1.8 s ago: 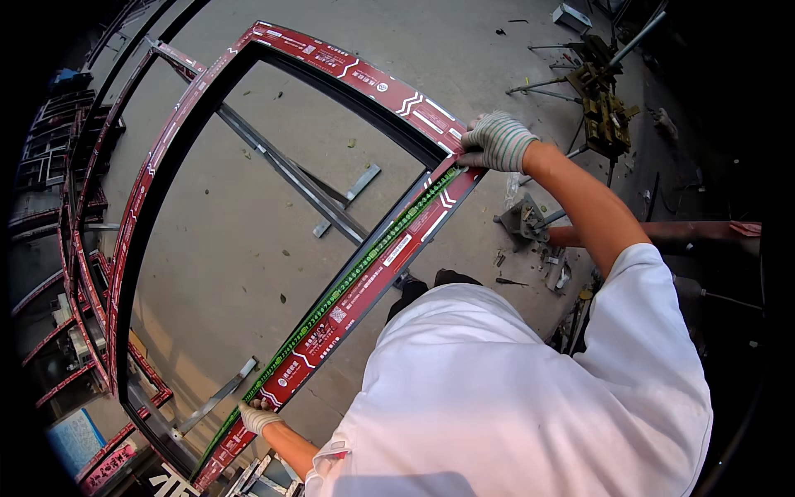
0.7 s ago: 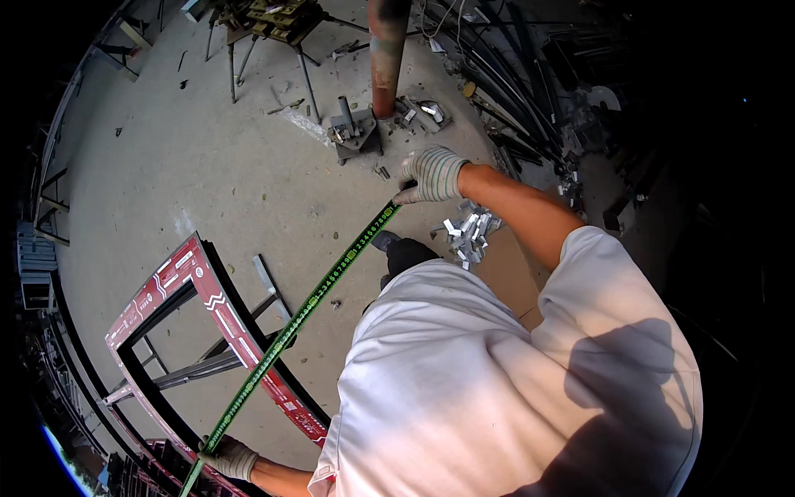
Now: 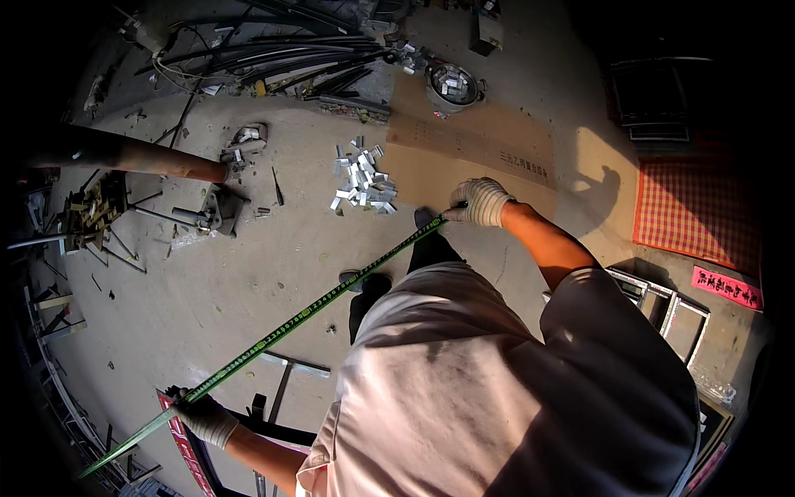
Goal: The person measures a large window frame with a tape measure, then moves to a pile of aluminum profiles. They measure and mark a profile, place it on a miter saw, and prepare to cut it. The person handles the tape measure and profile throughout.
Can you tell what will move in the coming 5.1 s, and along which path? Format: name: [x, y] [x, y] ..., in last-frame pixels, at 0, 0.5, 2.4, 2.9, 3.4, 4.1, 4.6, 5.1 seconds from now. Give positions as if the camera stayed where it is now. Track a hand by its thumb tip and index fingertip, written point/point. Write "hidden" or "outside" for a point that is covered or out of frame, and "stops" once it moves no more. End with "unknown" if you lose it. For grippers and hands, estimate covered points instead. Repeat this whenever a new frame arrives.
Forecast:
tape measure with green blade: [304, 313] [445, 182] [524, 7] outside outside outside outside outside
left hand: [170, 406]/[175, 396] [212, 270]/[222, 262] [465, 35]/[471, 36] [470, 20]/[471, 26] outside outside outside outside
right hand: [449, 216]/[455, 206] [556, 148]/[557, 146] [556, 11]/[557, 13] outside outside outside outside outside

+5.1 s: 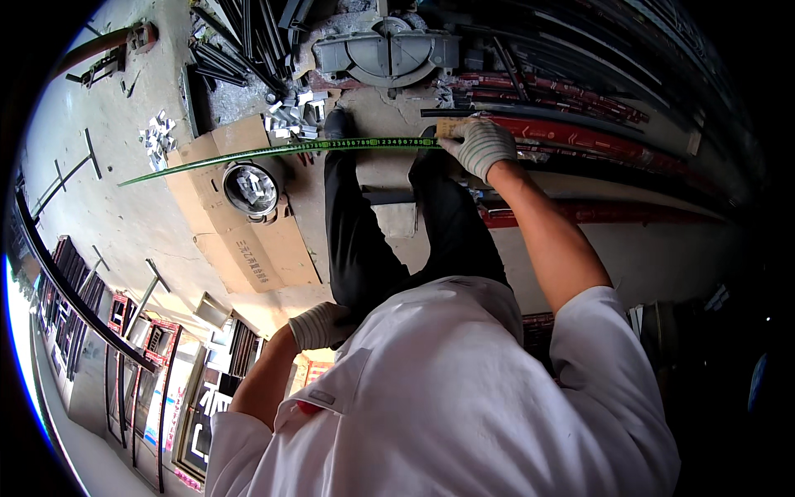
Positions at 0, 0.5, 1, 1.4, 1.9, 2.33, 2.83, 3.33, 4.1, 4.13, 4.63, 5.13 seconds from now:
tape measure with green blade: [317, 145] [298, 147] [286, 137] [340, 121] [342, 121] [337, 119] [345, 122] [348, 118] [357, 119] stops
left hand: [357, 326]/[353, 324] [443, 283]/[442, 264] [419, 271]/[424, 271] [340, 126]/[340, 114] [330, 126]/[327, 128] [319, 119]/[314, 115] [341, 156]/[340, 145] [339, 141]/[337, 133] stops
right hand: [443, 140]/[455, 136] [422, 143]/[442, 140] [407, 129]/[424, 128] [393, 119]/[404, 115] [388, 120]/[396, 114] [385, 114]/[390, 109] [396, 117]/[402, 113] [394, 116]/[397, 114] [417, 101]/[423, 100] [422, 100]/[430, 100] [442, 101]/[457, 113] [441, 97]/[456, 108]

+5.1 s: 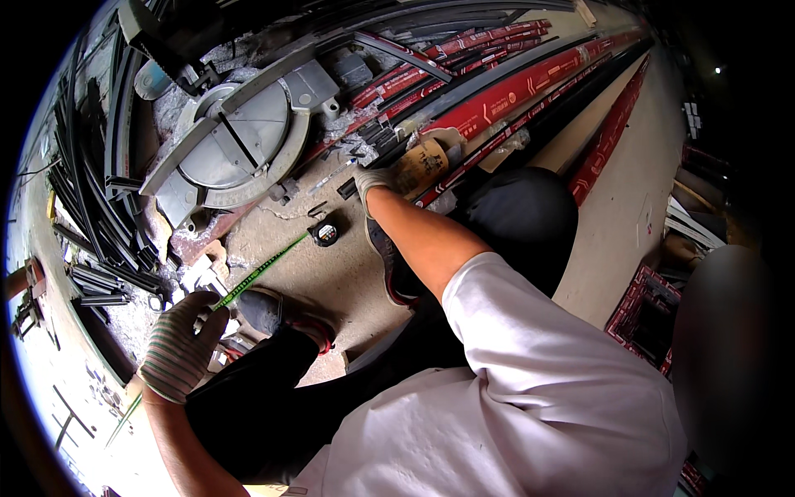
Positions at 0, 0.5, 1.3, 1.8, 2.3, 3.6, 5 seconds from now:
long black aluminum profile with red label film: [466, 91] [468, 97] [513, 92] [513, 92] [513, 92] [513, 92] [451, 106]
left hand: [222, 314]/[219, 302] [226, 306]/[221, 292] [231, 298]/[225, 286] [235, 294]/[229, 280] [233, 296]/[226, 282] [227, 297]/[222, 288] [222, 303]/[214, 291]
right hand: [359, 164]/[387, 167] [369, 166]/[384, 175] [400, 223]/[410, 219] [405, 190]/[416, 201] [435, 197]/[451, 207] [440, 184]/[458, 197] [373, 153]/[365, 150]

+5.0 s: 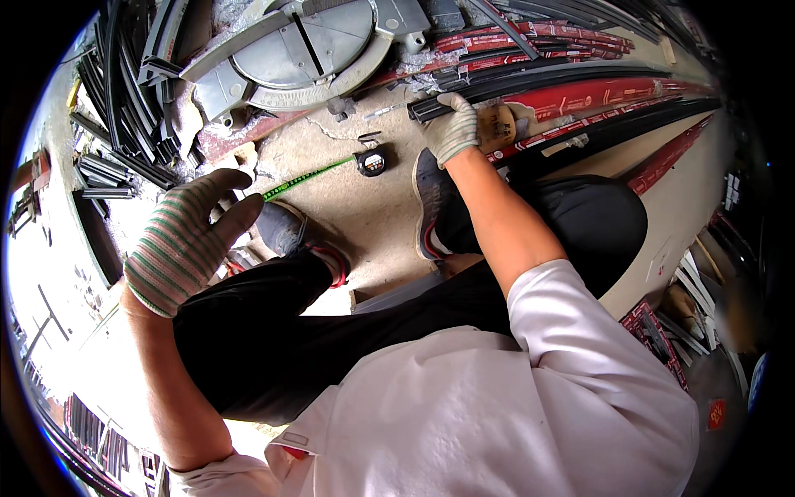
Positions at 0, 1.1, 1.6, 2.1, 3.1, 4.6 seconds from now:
long black aluminum profile with red label film: [547, 78] [511, 176] [492, 183] [564, 109] [347, 126] [360, 125]
left hand: [253, 206]/[243, 191] [273, 147]/[294, 149] [261, 148]/[291, 154] [236, 135]/[285, 134] [238, 138]/[280, 117] [309, 179]/[306, 129]
right hand: [442, 96]/[435, 91] [338, 122]/[313, 156] [337, 204]/[371, 166] [361, 83]/[366, 56] [381, 134]/[357, 73] [377, 123]/[370, 77]

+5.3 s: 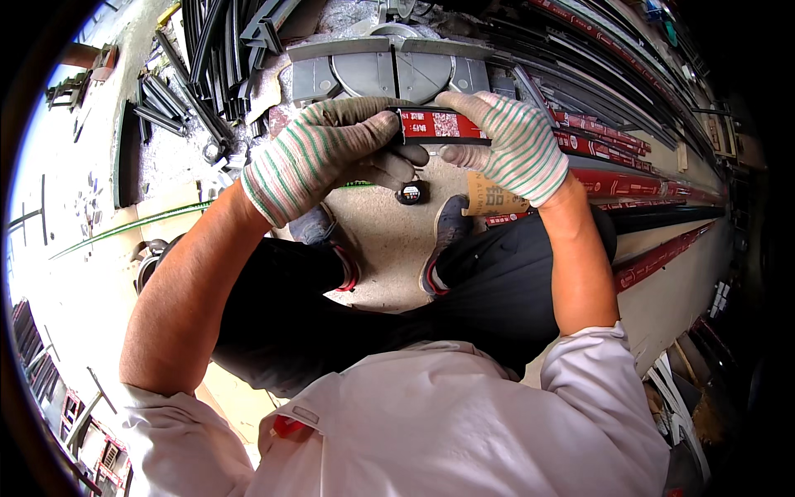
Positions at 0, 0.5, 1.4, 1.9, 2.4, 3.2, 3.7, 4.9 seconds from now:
long black aluminum profile with red label film: [470, 125] [459, 126] [452, 156] [454, 159] [453, 158] [444, 147] [438, 149] [450, 152]
left hand: [396, 111]/[416, 128] [381, 111]/[408, 120] [370, 157]/[404, 153] [369, 152]/[407, 158] [371, 152]/[407, 157] [374, 146]/[405, 157] [374, 146]/[406, 156] [417, 170]/[424, 154]
right hand: [438, 158]/[446, 97] [431, 156]/[439, 91] [431, 185]/[437, 137] [422, 193]/[434, 139] [418, 191]/[432, 139] [467, 166]/[456, 148] [467, 169]/[451, 149] [458, 167]/[444, 120]

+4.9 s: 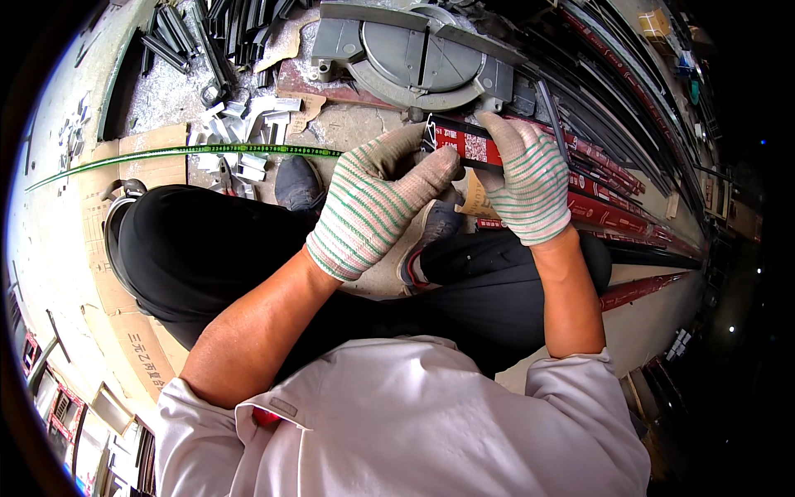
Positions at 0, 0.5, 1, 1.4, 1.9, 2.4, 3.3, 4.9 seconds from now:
long black aluminum profile with red label film: [482, 148] [484, 150] [487, 157] [489, 160] [487, 158] [485, 159] [482, 158] [459, 159]
left hand: [453, 157]/[457, 143] [450, 151]/[459, 145] [429, 139]/[458, 154] [434, 143]/[461, 160] [414, 136]/[452, 149] [415, 140]/[448, 154] [417, 140]/[451, 151] [435, 143]/[423, 160]
right hand: [478, 164]/[482, 114] [478, 167]/[484, 120] [480, 177]/[486, 126] [479, 181]/[487, 132] [477, 180]/[485, 130] [481, 173]/[482, 129] [473, 174]/[482, 128] [471, 160]/[471, 136]

